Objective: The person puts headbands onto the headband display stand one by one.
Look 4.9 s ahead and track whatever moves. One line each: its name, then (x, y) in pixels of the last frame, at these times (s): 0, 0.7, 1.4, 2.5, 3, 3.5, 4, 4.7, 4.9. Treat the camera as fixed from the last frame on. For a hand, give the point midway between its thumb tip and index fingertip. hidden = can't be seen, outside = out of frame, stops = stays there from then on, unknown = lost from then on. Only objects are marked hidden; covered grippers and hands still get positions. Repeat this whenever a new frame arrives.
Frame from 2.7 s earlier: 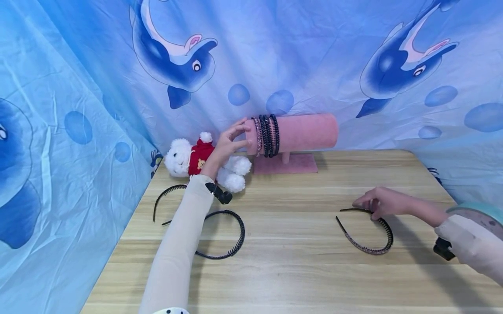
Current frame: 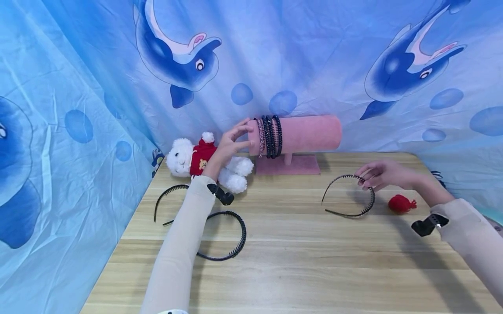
pinkish rhinestone headband: (373, 192) (377, 170) (369, 143) (344, 132) (341, 132) (341, 132) (338, 133) stops
right hand: (361, 182) (366, 161) (356, 131) (337, 121) (337, 127) (336, 127) (335, 129) stops

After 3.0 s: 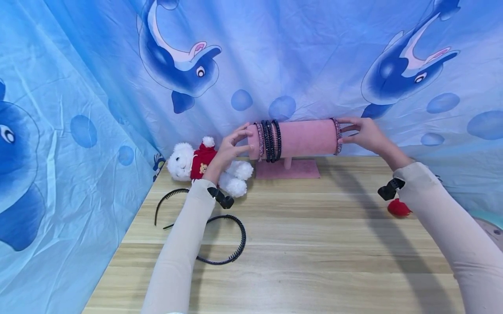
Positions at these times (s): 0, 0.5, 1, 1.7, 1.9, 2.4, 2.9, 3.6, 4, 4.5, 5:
pinkish rhinestone headband: (339, 135) (338, 135) (335, 136) (334, 136) (333, 136) (332, 137) (329, 137) (310, 136) (301, 137) stops
right hand: (335, 130) (334, 131) (332, 132) (328, 134) (329, 134) (328, 131) (324, 131) (304, 130) (296, 129) (296, 138) (293, 135)

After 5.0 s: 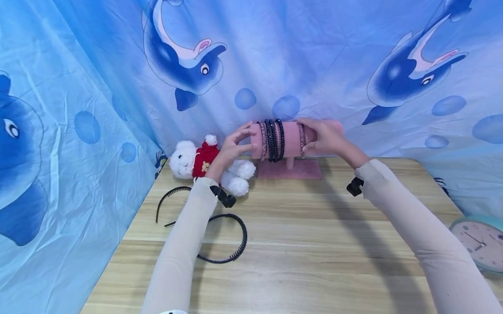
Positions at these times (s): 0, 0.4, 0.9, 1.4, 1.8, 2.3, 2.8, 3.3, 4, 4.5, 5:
pinkish rhinestone headband: (302, 138) (295, 138) (288, 138) stops
black toothed headband: (245, 235) (245, 235) (245, 235) (245, 235) (245, 235) (245, 235) (245, 235) (245, 234) (252, 235) (265, 234) (276, 233)
right hand: (297, 135) (291, 134) (283, 135) (284, 139) (286, 138) (279, 152) (252, 211) (240, 236) (249, 236) (260, 235) (271, 235)

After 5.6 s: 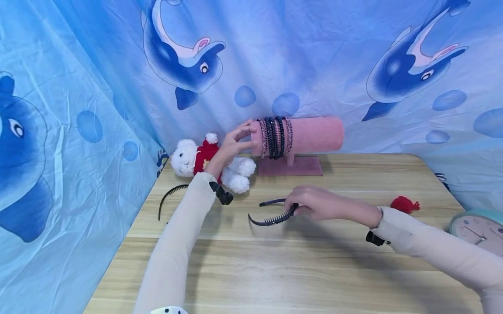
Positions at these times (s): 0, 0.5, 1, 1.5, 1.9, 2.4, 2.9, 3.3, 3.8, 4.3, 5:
black toothed headband: (292, 209) (305, 190) (333, 164) (356, 157) (375, 155) (381, 146) (369, 139) (359, 136) (351, 133) (348, 133) (343, 133)
right hand: (287, 214) (304, 191) (325, 165) (348, 153) (365, 147) (371, 138) (362, 130) (352, 126) (345, 121) (341, 122) (337, 124)

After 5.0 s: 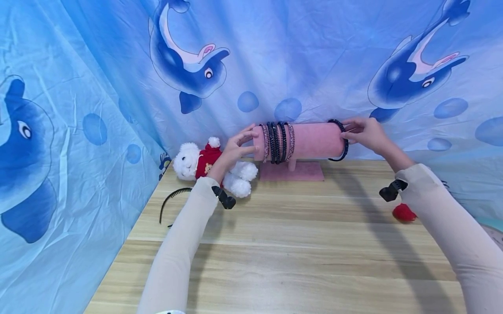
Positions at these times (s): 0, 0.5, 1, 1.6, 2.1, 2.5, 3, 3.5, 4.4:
black toothed headband: (345, 138) (345, 138) (345, 138) (342, 138) (341, 138) (338, 139) (334, 139) (329, 139) (316, 140)
right hand: (338, 129) (341, 133) (340, 134) (337, 134) (337, 134) (334, 134) (330, 133) (325, 133) (312, 133)

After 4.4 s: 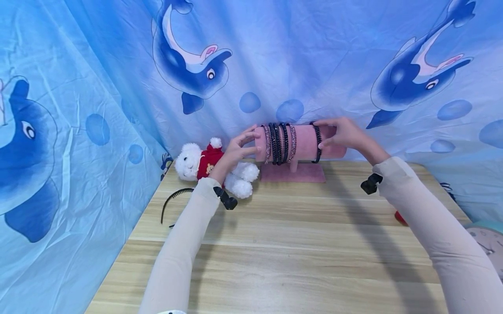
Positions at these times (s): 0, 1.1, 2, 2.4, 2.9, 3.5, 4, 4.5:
black toothed headband: (318, 141) (303, 142) stops
thin dark toothed headband: (186, 190) (186, 190) (186, 190) (186, 190) (186, 190) (186, 190) (186, 190) (204, 193)
left hand: (256, 142) (256, 142) (256, 141) (255, 141) (253, 140) (209, 155) (191, 190) (194, 204)
right hand: (314, 134) (298, 134) (297, 134) (297, 134) (299, 135) (320, 137) stops

